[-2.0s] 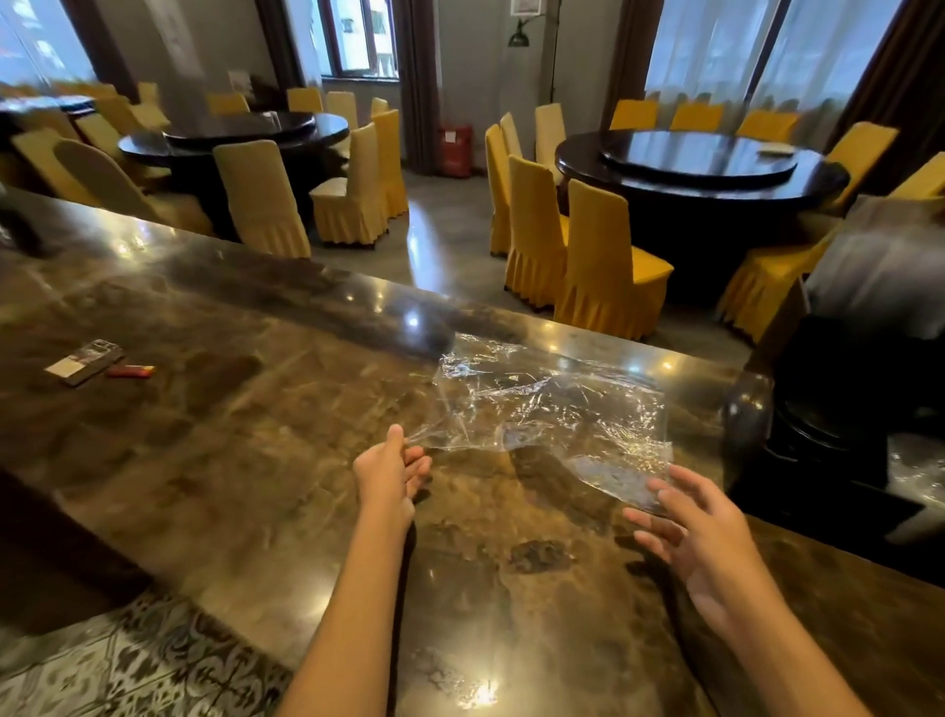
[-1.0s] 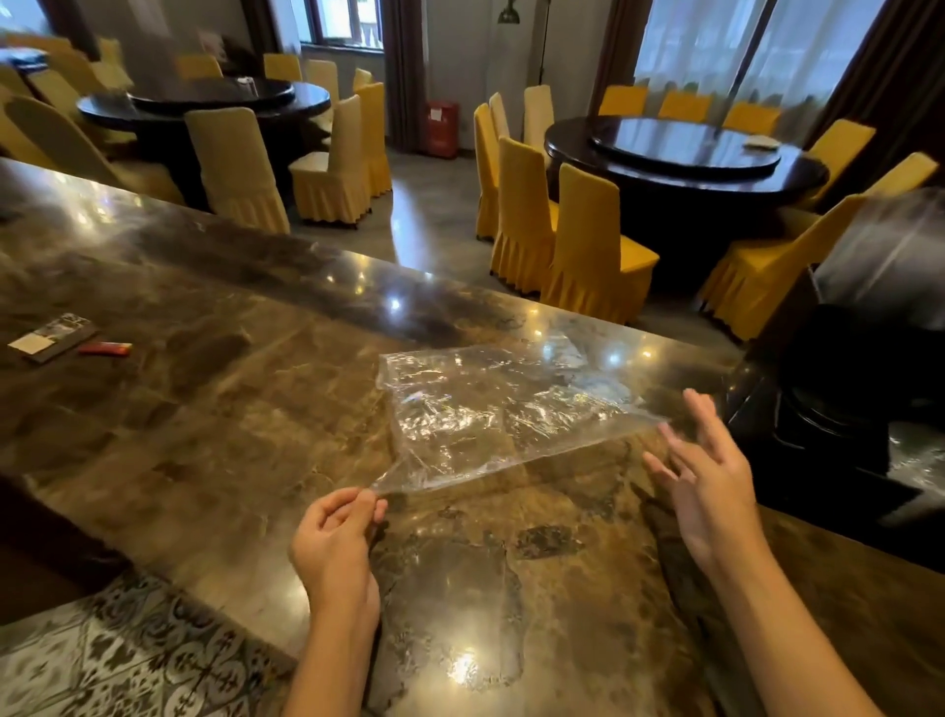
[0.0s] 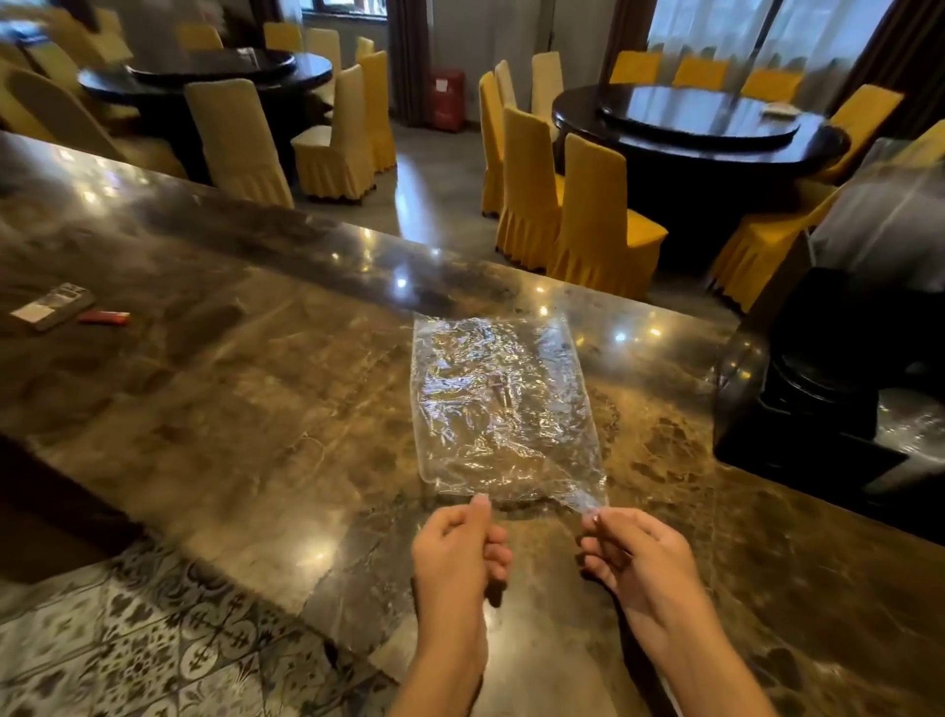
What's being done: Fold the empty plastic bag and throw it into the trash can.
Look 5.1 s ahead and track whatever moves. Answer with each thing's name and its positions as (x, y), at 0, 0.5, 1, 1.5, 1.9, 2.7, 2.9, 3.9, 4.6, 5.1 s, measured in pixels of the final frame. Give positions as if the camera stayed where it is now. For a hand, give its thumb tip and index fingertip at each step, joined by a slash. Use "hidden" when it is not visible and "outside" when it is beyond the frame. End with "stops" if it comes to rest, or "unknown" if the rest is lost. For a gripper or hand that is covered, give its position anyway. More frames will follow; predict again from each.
clear plastic bag: (502, 408) (515, 402) (525, 401) (554, 406) (542, 409) (533, 421) (532, 422) (556, 462) (553, 456) (550, 457)
left hand: (483, 497)/(491, 525) (452, 459)/(453, 472) (450, 439)/(452, 458) (463, 455)/(468, 463) (496, 474)/(487, 487) (464, 505)/(470, 538) (448, 520)/(465, 546) (466, 544)/(427, 562) (557, 534)/(547, 472) (527, 497)/(507, 442)
right hand: (597, 514)/(586, 522) (606, 520)/(596, 526) (615, 522)/(608, 536) (618, 524)/(614, 542) (635, 530)/(635, 552) (666, 527)/(664, 534) (663, 525)/(660, 534) (704, 558)/(737, 618) (545, 519)/(555, 466) (587, 465)/(594, 424)

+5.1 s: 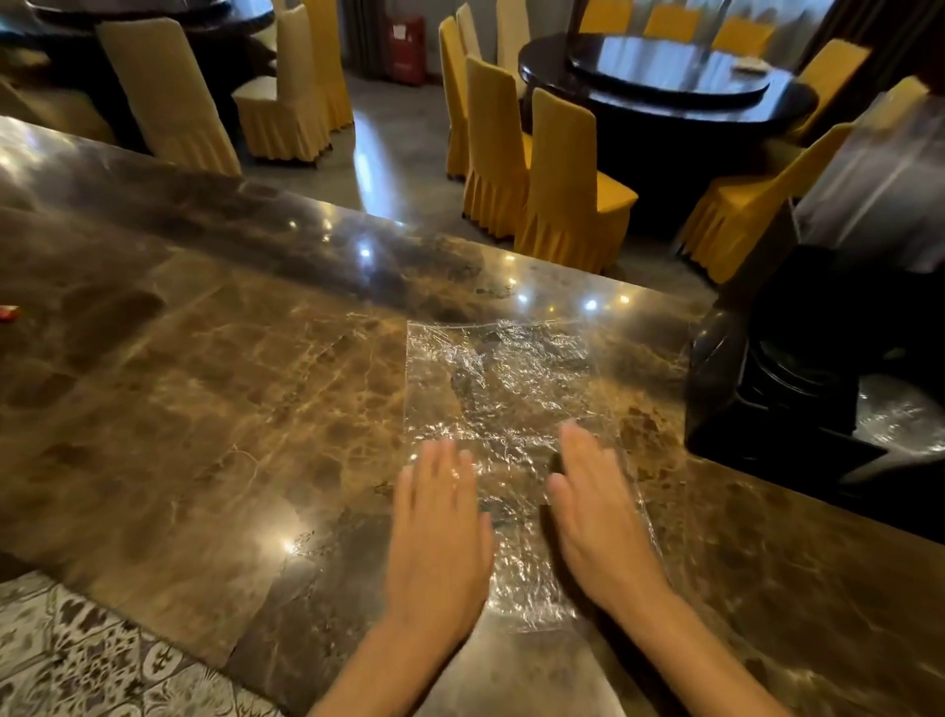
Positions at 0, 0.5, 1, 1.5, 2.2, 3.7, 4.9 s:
clear plastic bag: (512, 458) (510, 463) (511, 467) (514, 463) (515, 467) (538, 510) (527, 527)
left hand: (486, 509)/(464, 448) (457, 476)/(417, 428) (447, 412)/(422, 373) (451, 367)/(445, 337) (392, 334)/(386, 324) (416, 434)/(418, 436) (422, 507)/(404, 467)
right hand: (550, 474)/(559, 425) (586, 457)/(611, 415) (560, 398)/(585, 366) (562, 365)/(577, 336) (613, 330)/(603, 328) (661, 410)/(651, 440) (637, 530)/(657, 537)

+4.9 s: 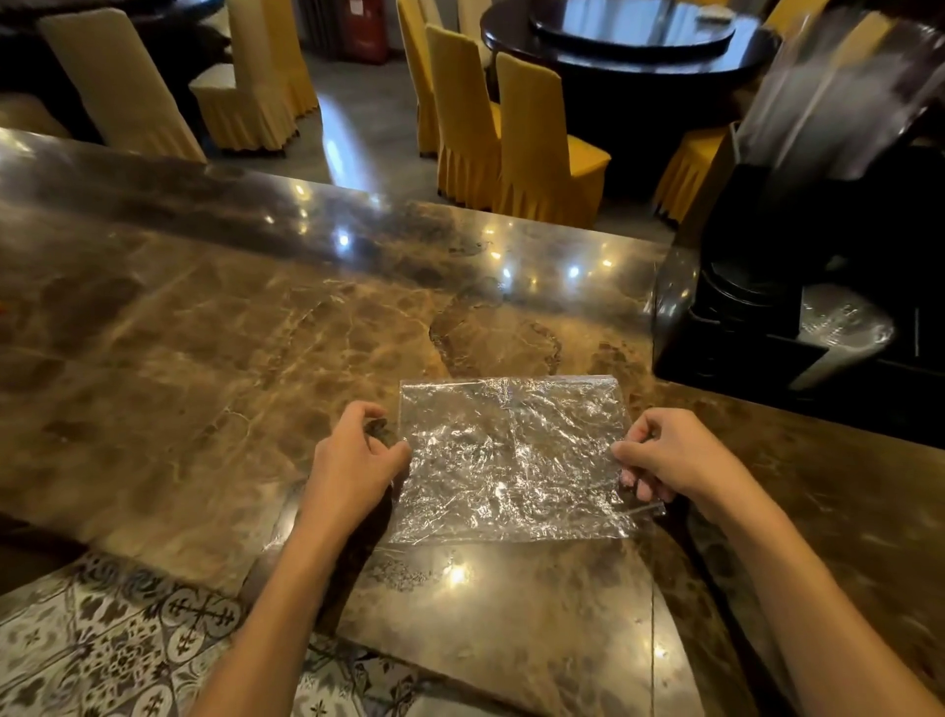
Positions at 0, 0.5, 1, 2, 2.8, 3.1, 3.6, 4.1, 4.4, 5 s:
clear plastic bag: (512, 461) (514, 466) (525, 472) (512, 467) (521, 468) (516, 473) (522, 462) (524, 416) (519, 421) (521, 434)
left hand: (409, 445)/(389, 411) (396, 446)/(386, 413) (517, 430)/(508, 386) (466, 431)/(449, 392) (453, 433)/(433, 394) (445, 432)/(420, 382) (444, 423)/(388, 357) (459, 393)/(453, 386) (457, 398)/(451, 392) (451, 412)/(449, 402)
right hand: (610, 449)/(629, 453) (603, 468)/(629, 469) (554, 400)/(562, 386) (553, 418)/(564, 380) (493, 363)/(491, 358) (438, 373)/(450, 376) (468, 369)/(473, 372) (561, 329)/(558, 332) (571, 392)/(590, 386) (588, 415)/(593, 405)

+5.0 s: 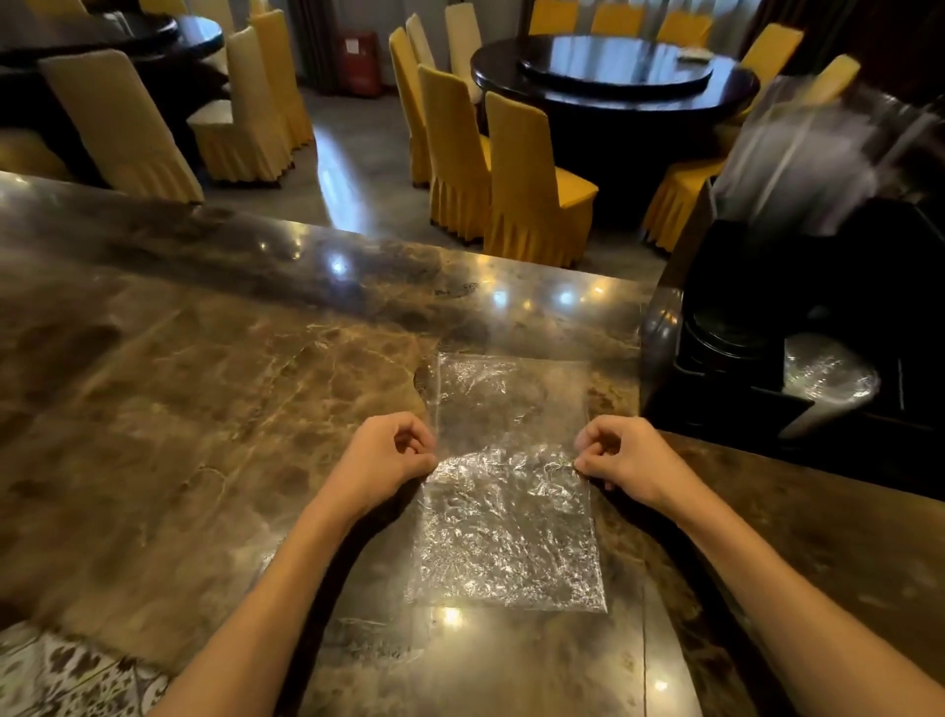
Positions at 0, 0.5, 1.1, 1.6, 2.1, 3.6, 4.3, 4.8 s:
clear plastic bag: (508, 483) (507, 534) (511, 542) (514, 551) (514, 552) (501, 551) (502, 551) (493, 551)
left hand: (434, 465)/(432, 456) (422, 466)/(427, 463) (447, 454)/(469, 439) (513, 534)/(516, 479) (516, 546)/(517, 488) (503, 540)/(503, 490) (481, 508)/(497, 470) (421, 490)/(407, 475)
right hand: (574, 467)/(580, 456) (590, 481)/(580, 473) (591, 477)/(568, 457) (590, 491)/(562, 466) (576, 503)/(561, 475) (514, 517)/(531, 468) (546, 479)/(538, 461) (552, 503)/(571, 484)

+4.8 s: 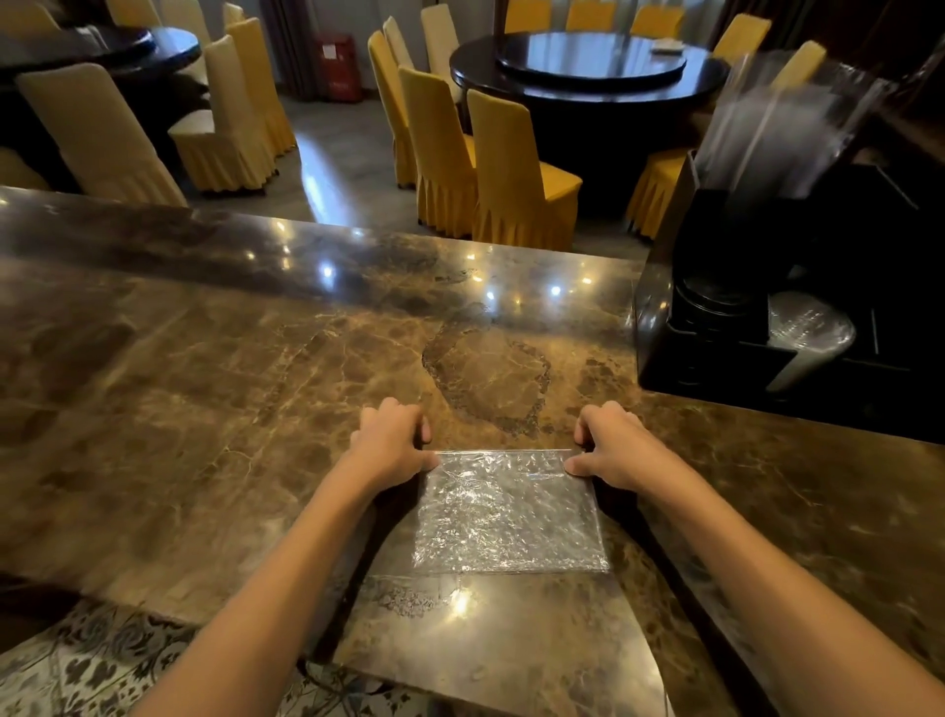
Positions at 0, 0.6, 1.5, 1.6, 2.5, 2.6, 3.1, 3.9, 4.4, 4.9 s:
clear plastic bag: (509, 510) (497, 504) (545, 447) (569, 447) outside hidden hidden outside outside outside
left hand: (438, 459)/(425, 445) (428, 446)/(417, 446) (486, 454)/(478, 465) (507, 453)/(504, 463) outside outside unknown
right hand: (561, 465)/(578, 445) (554, 453)/(569, 432) (612, 421)/(610, 433) (637, 427)/(637, 455) unknown

